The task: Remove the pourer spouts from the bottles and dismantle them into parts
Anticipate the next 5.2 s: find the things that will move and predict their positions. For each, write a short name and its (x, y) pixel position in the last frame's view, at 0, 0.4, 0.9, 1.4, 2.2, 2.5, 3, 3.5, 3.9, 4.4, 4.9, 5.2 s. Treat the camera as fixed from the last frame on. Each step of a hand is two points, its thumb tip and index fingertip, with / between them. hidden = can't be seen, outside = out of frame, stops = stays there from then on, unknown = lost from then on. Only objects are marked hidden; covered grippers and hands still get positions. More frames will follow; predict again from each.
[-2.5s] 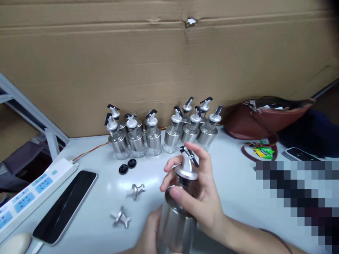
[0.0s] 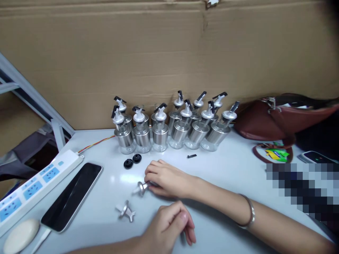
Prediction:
silver pourer spout body: (141, 188) (186, 164) (185, 192) (180, 188) (181, 187) (181, 188) (179, 185) (178, 186) (179, 186) (182, 189) (175, 183) (178, 186)
small black spout cap: (208, 192) (208, 192) (209, 192) (209, 192) (190, 176) (186, 176) (187, 174) (187, 177) (187, 177) (190, 181) (176, 173) (176, 174)
left hand: (189, 208)/(189, 228) (182, 193)/(171, 172) (184, 197)/(180, 188) (183, 194)/(172, 188) (181, 190)/(175, 187) (182, 190)/(175, 188) (180, 186)/(173, 185) (180, 186)/(173, 186) (181, 186)/(173, 186) (184, 188)/(176, 187) (180, 188)/(172, 182) (184, 198)/(174, 187)
right hand: (149, 189)/(147, 186) (191, 165)/(190, 170) (189, 181)/(195, 191) (216, 197)/(213, 192) (192, 176)/(189, 177) (188, 177)/(185, 175) (188, 176)/(183, 173) (188, 179)/(182, 177) (191, 180)/(174, 174) (193, 181)/(182, 181) (211, 182)/(209, 181) (199, 177)/(198, 177)

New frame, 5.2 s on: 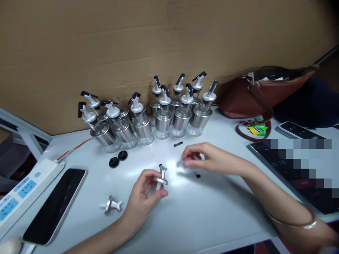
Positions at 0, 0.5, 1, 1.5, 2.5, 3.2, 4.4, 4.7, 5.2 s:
silver pourer spout body: (162, 178) (166, 184) (165, 181) (165, 184) (177, 160) (170, 173) (167, 183) (167, 185) (169, 189)
small black spout cap: (160, 166) (165, 169) (167, 167) (168, 170) (182, 148) (183, 168) (181, 177) (181, 179) (181, 182)
black ribbed rubber stopper: (114, 162) (114, 162) (114, 162) (114, 162) (116, 159) (151, 176) (157, 183) (158, 185) (160, 189)
left hand: (167, 189)/(159, 179) (172, 198)/(158, 181) (168, 191)/(159, 180) (168, 193)/(161, 182) (121, 155)/(120, 157) (144, 172)/(144, 182) (155, 191)/(157, 181) (156, 194)/(159, 186) (158, 197)/(162, 193)
right hand: (182, 165)/(182, 165) (168, 175)/(170, 183) (166, 181)/(160, 166) (169, 179)/(166, 170) (179, 156)/(180, 148) (176, 177)/(178, 171) (171, 187)/(171, 185) (170, 188)/(170, 186) (173, 191)/(173, 191)

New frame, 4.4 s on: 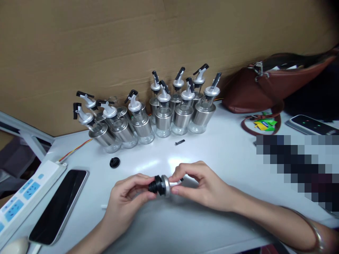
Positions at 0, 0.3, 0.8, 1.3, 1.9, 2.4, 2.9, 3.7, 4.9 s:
silver pourer spout body: (167, 185) (168, 187) (170, 192) (169, 196) (166, 192) (164, 178) (163, 184) (153, 191) (156, 199)
small black spout cap: (182, 179) (182, 181) (182, 184) (183, 187) (176, 179) (170, 172) (166, 171) (152, 176) hidden
black ribbed rubber stopper: (157, 186) (157, 188) (160, 193) (161, 197) (159, 193) (160, 187) (163, 195) hidden (150, 206)
black spout lever: (180, 142) (180, 142) (180, 142) (180, 142) (180, 142) (180, 142) (180, 143) (170, 165) (165, 192)
left hand: (156, 194)/(157, 184) (156, 197)/(159, 189) (158, 200)/(163, 196) (163, 204)/(164, 201) (166, 204)/(159, 195) (160, 193)/(161, 177) (167, 203)/(162, 188) (168, 201)/(160, 191) (171, 211)/(166, 181)
right hand: (172, 190)/(172, 187) (171, 190)/(171, 188) (173, 194)/(174, 194) (171, 199)/(172, 197) (170, 193)/(168, 194) (170, 182)/(166, 175) (187, 145)/(182, 142) (175, 167)/(176, 170) (167, 198)/(161, 190)

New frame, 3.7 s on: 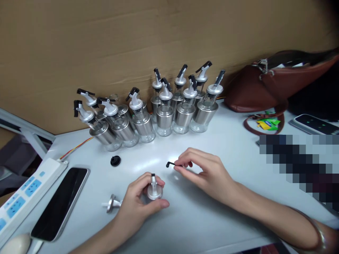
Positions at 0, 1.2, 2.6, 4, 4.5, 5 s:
silver pourer spout body: (154, 190) (158, 197) (168, 220) (225, 134) (246, 137) (248, 175)
black ribbed rubber stopper: hidden (151, 205) hidden (214, 146) (235, 152) (220, 178)
black spout lever: (172, 164) (167, 190) (181, 215) (244, 128) (261, 116) hidden
glass bottle with steel sleeve: hidden hidden hidden (123, 58) (188, 205) hidden
left hand: (169, 199)/(161, 189) (172, 210)/(167, 180) (176, 215)/(171, 182) outside/(104, 34) unknown
right hand: (176, 166)/(177, 169) (168, 197)/(162, 189) (182, 245)/(176, 197) (222, 141)/(228, 110) (241, 148)/(254, 122) unknown

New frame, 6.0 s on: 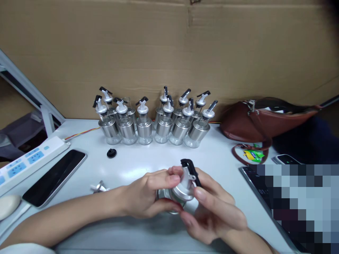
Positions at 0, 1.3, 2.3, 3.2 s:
silver pourer spout body: (184, 186) (170, 190) (141, 97) (141, 97)
black spout lever: (191, 170) (174, 176) (141, 90) (141, 90)
glass bottle with steel sleeve: (171, 198) (163, 192) (140, 112) (140, 112)
left hand: (180, 209)/(190, 182) (168, 210)/(172, 184) (141, 131)/(140, 106) (113, 132)/(104, 116)
right hand: (183, 211)/(197, 196) (174, 191)/(173, 180) (143, 150)/(141, 131) (196, 127)/(194, 120)

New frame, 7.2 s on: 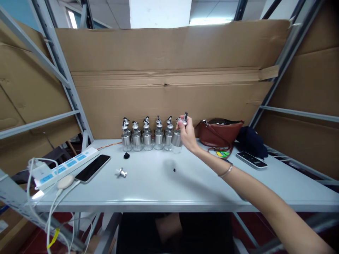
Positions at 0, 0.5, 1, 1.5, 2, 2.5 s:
steel-sleeved glass bottle with pourer: (177, 138) (162, 167) (160, 167) (162, 166) stops
right hand: (178, 122)/(178, 119) (159, 145)/(157, 142) (159, 149)/(156, 144) (162, 148)/(158, 141) (160, 149)/(160, 144) (160, 148)/(160, 143)

